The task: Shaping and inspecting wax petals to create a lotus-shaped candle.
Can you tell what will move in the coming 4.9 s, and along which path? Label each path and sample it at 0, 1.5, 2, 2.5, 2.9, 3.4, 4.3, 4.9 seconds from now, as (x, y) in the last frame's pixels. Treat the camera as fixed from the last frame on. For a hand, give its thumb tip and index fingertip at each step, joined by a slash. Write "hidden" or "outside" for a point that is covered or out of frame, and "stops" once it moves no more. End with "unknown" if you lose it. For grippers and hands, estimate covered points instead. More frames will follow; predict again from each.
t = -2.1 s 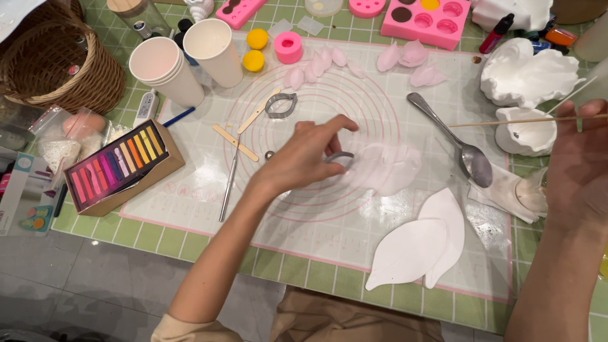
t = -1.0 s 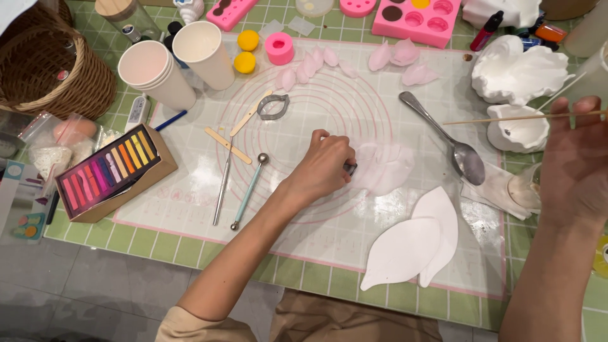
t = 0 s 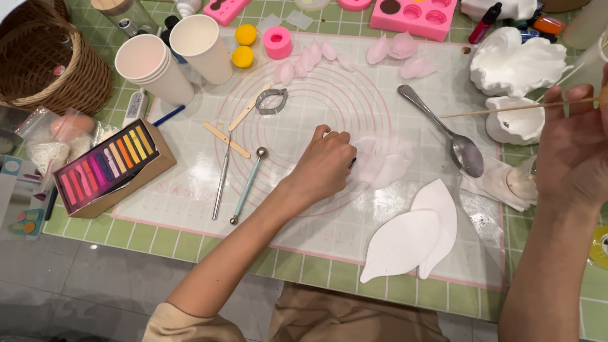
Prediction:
small metal petal cutter: (351, 162) (372, 163) (373, 165) (374, 165) (372, 166) (371, 164) (398, 159) (398, 161)
pink wax lotus on a wooden skewer: (603, 99) outside outside outside outside outside outside outside
left hand: (336, 171)/(342, 168) (372, 176)/(375, 161) (371, 178)/(375, 164) (368, 176)/(374, 165) (367, 176)/(374, 164) (370, 178)/(377, 162) (403, 171)/(401, 153) (400, 172)/(400, 157)
right hand: (604, 109)/(601, 99) (607, 118)/outside (607, 120)/outside outside (600, 129)/outside outside outside outside

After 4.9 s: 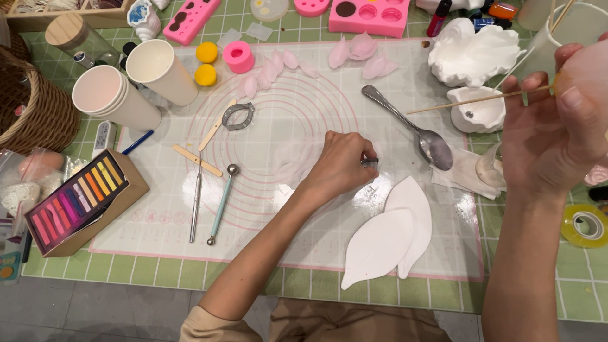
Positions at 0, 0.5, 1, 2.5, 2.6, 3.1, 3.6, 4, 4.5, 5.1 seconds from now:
small metal petal cutter: (369, 163) (372, 167) (373, 168) (252, 110) (250, 114) (281, 102) (278, 110) stops
thin pale pink wax sheet: (299, 160) (299, 160) (299, 160) (299, 160) (299, 160) (299, 160) (299, 160) (299, 160) (299, 160) (343, 180)
left hand: (372, 175)/(370, 160) (369, 176)/(368, 171) (368, 175)/(369, 171) (256, 116)/(259, 99) (251, 126)/(259, 103) (289, 105)/(291, 93) (280, 139)/(285, 114) (300, 126)/(287, 110) (359, 144)/(376, 136) (363, 146)/(373, 141)
right hand: (563, 110)/(592, 70) (555, 108)/(589, 68) (550, 110)/(583, 68) (551, 110)/(588, 65) (550, 109)/(585, 66) (559, 111)/(590, 69) (547, 111)/(582, 69) (551, 111)/(585, 67) stops

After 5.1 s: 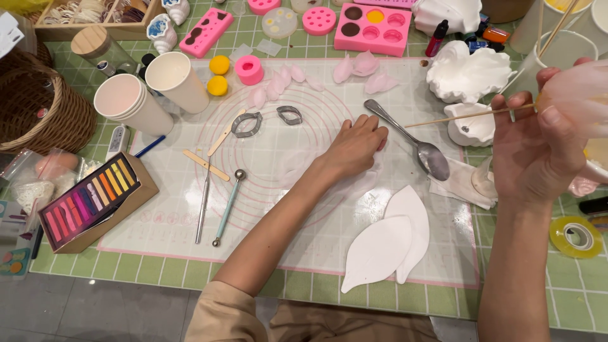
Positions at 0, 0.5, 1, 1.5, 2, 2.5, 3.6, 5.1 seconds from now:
thin pale pink wax sheet: (346, 181) (347, 181) (346, 180) (342, 174) (330, 170) (290, 163) (292, 223) (294, 225)
left hand: (364, 153)/(375, 148) (360, 154)/(375, 148) (363, 153)/(375, 150) (361, 146)/(365, 142) (352, 133)/(350, 129) (283, 111)/(281, 109) (299, 214)/(294, 206) (340, 155)/(352, 148)

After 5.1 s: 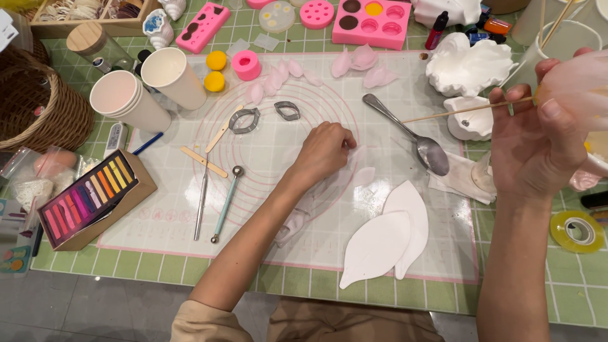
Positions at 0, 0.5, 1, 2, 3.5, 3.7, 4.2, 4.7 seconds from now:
pink wax lotus on a wooden skewer: (575, 87) (577, 87) (576, 86) (575, 87) (558, 93) (561, 92) stops
left hand: (338, 152)/(350, 146) (350, 157)/(345, 151) (338, 148)/(342, 148) (351, 144)/(350, 142) (307, 190)/(303, 187) (323, 172)/(329, 168) (333, 167)/(341, 163) (329, 172)/(338, 171)
right hand: (542, 116)/(574, 76) (545, 115)/(577, 74) (546, 115)/(576, 74) (546, 115)/(577, 76) (549, 118)/(552, 80) (555, 115)/(555, 87) (554, 118)/(557, 83) (555, 120)/(557, 78)

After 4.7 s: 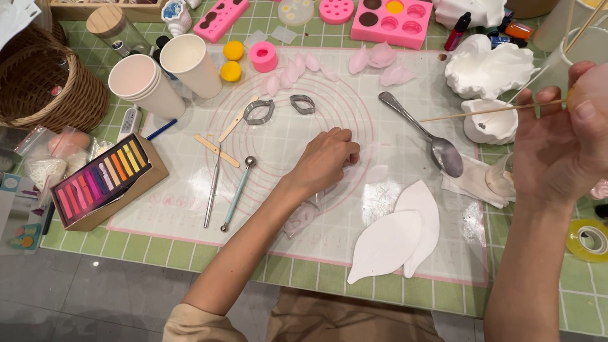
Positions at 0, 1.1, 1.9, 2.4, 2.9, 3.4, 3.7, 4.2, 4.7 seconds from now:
pink wax lotus on a wooden skewer: (590, 91) (593, 90) (597, 90) (587, 90) (591, 92) outside outside outside outside
thin pale pink wax sheet: (300, 217) (300, 217) (300, 217) (301, 213) (301, 217) (306, 214) (303, 218) (298, 219) (472, 171)
left hand: (340, 164)/(350, 163) (342, 160)/(346, 156) (338, 160)/(336, 158) (294, 210)/(288, 202) (296, 243)/(300, 192) (295, 227)/(303, 215) (287, 224)/(304, 214) (298, 234)/(298, 206) (465, 180)/(486, 162)
right hand: (578, 118)/(583, 76) (578, 117)/(583, 83) (582, 117)/(587, 81) (572, 115)/(575, 81) (558, 125)/(597, 77) outside outside outside outside

